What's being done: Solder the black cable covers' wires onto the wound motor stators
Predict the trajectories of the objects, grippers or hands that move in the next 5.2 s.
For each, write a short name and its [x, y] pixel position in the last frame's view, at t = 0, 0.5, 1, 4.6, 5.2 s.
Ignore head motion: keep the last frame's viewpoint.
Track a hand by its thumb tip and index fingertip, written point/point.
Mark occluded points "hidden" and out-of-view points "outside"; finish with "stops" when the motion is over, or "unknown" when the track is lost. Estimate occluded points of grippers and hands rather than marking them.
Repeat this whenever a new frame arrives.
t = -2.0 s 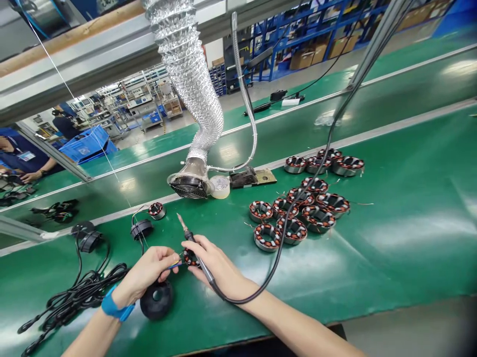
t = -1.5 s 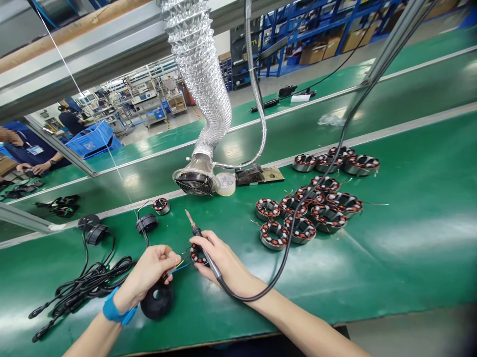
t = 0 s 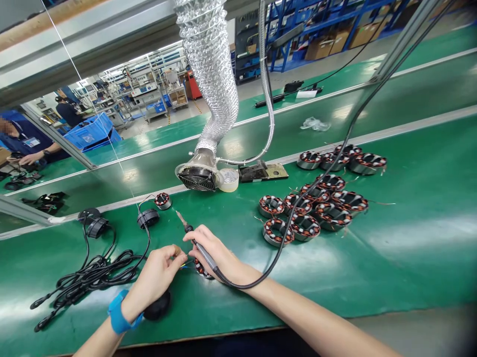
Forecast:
soldering iron: [203, 250] [203, 251] [205, 250] [287, 268] [236, 249]
wound motor stator: [204, 266] [205, 266] [206, 266] [151, 161] [151, 161]
wound motor stator: [277, 232] [277, 232] [277, 232] [264, 243] [221, 243]
black cover with cable and wires: [157, 302] [157, 303] [162, 301] [138, 175] [138, 175]
black cover with cable and wires: [95, 225] [95, 225] [95, 225] [119, 245] [172, 231]
left hand: [188, 254]/[184, 267] [188, 256]/[180, 264] [190, 252]/[184, 267] [122, 226]/[122, 226] [142, 234]/[148, 221]
right hand: [194, 253]/[183, 243] [194, 252]/[184, 242] [195, 251]/[186, 239] [269, 250]/[262, 239] [219, 252]/[216, 232]

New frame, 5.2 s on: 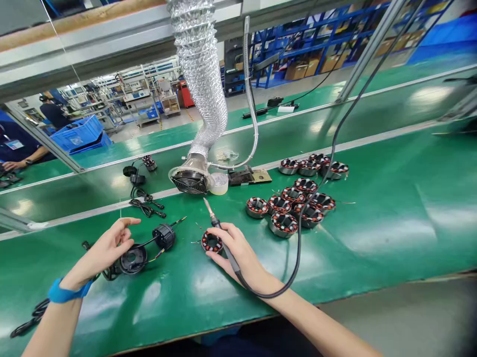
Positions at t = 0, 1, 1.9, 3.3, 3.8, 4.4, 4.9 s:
soldering iron: [226, 246] [226, 244] [225, 247] [225, 239] [216, 233] [214, 238] [215, 240]
black cover with cable and wires: [164, 236] [164, 236] [164, 236] [166, 242] [178, 276] [178, 281] [177, 274]
left hand: [136, 235]/[141, 222] [195, 256]/[197, 260] [200, 232]/[201, 236] [183, 218]/[182, 224] [192, 244]/[191, 246] [191, 238]/[192, 248] [189, 236]/[189, 239]
right hand: [211, 250]/[208, 231] [211, 252]/[209, 228] [214, 261]/[209, 234] [212, 246]/[209, 227] [200, 234]/[197, 222] [196, 242]/[195, 228] [196, 241]/[198, 227]

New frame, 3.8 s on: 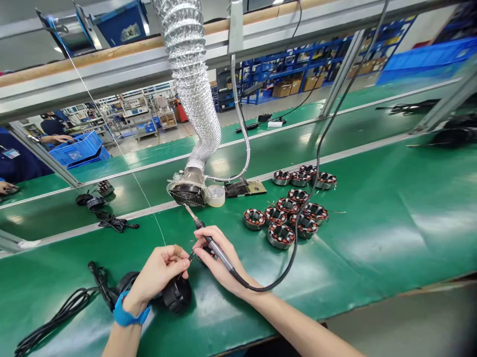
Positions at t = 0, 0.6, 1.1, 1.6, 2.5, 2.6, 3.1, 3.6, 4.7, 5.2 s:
soldering iron: [215, 247] [214, 252] [214, 254] [205, 252] [233, 250] [231, 249] [236, 246] [231, 247] stops
black cover with cable and wires: [177, 295] [178, 301] [176, 292] [174, 299] [175, 277] stops
left hand: [192, 259]/[190, 261] [190, 253]/[191, 263] [189, 251]/[188, 255] [188, 255]/[187, 264] [190, 239]/[187, 246] stops
right hand: [199, 249]/[196, 236] [195, 257]/[195, 243] [196, 257]/[197, 241] [194, 249]/[185, 238] [214, 238]/[206, 246] [213, 238]/[205, 246] [218, 235]/[210, 243] [213, 237]/[205, 245] stops

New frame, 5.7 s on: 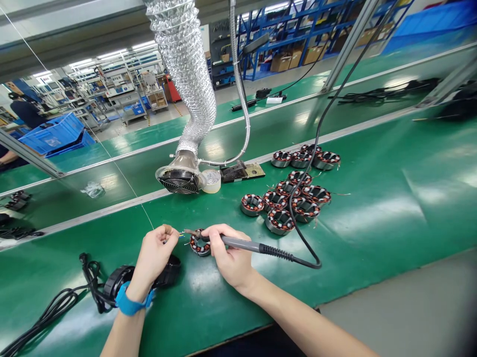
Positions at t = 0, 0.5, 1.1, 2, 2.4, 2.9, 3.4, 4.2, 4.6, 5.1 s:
soldering iron: [234, 242] [230, 243] [232, 243] [229, 247] [227, 246] [225, 247] [232, 247] [205, 246] [188, 239] [194, 246]
black cover with cable and wires: [168, 272] [168, 271] [168, 272] [169, 271] [168, 270] [169, 271] [169, 271] [166, 274] [168, 283] hidden
left hand: [181, 231]/[179, 238] [182, 231]/[180, 239] [182, 231]/[180, 238] [182, 231]/[180, 237] [182, 232]/[180, 238] [183, 232]/[180, 239] [183, 231]/[180, 238] [182, 231]/[180, 241] [185, 238]/[182, 241] [189, 246]/[182, 248]
right hand: [212, 229]/[203, 237] [208, 229]/[199, 238] [212, 229]/[202, 237] [208, 234]/[200, 241] [207, 232]/[198, 240] [204, 232]/[197, 241] [211, 231]/[203, 237] [193, 233]/[182, 225] [187, 240]/[170, 225] [189, 248]/[174, 228]

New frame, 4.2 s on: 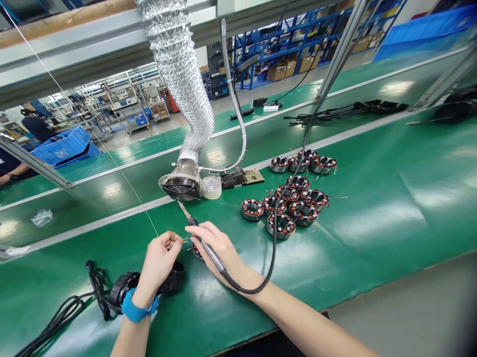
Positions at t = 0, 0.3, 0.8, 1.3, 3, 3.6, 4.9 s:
soldering iron: [208, 250] [192, 244] [198, 250] [197, 250] [196, 255] [200, 250] [231, 245]
left hand: [186, 236]/[184, 246] [189, 242]/[186, 246] [193, 250]/[186, 253] [192, 245]/[184, 255] unknown
right hand: [197, 238]/[186, 229] [191, 245]/[175, 230] [192, 252]/[178, 233] [193, 253]/[182, 233] [195, 258]/[179, 243] [195, 255]/[183, 234] [210, 237]/[204, 249]

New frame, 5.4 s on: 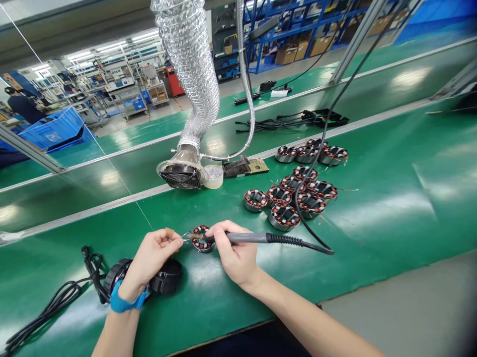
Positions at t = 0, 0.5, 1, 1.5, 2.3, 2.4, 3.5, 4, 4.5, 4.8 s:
soldering iron: [238, 237] [237, 240] [216, 249] [191, 241] [196, 252] [196, 253] [211, 242] [213, 244] [236, 257] [252, 275]
black cover with cable and wires: [167, 277] [167, 277] [167, 277] [169, 280] [174, 274] [175, 274] [170, 284] stops
left hand: [187, 239]/[181, 244] [186, 239]/[182, 244] [186, 238]/[181, 243] [187, 238]/[179, 249] [193, 250]/[189, 253] [193, 251]/[188, 254] [190, 241]/[184, 250] stops
right hand: [216, 226]/[207, 237] [213, 228]/[205, 238] [196, 236]/[187, 231] [188, 243]/[172, 227] [191, 255]/[177, 239] [191, 255]/[177, 240] [200, 244]/[193, 227] [203, 248]/[197, 223] [217, 245]/[210, 238] [231, 256]/[219, 265]

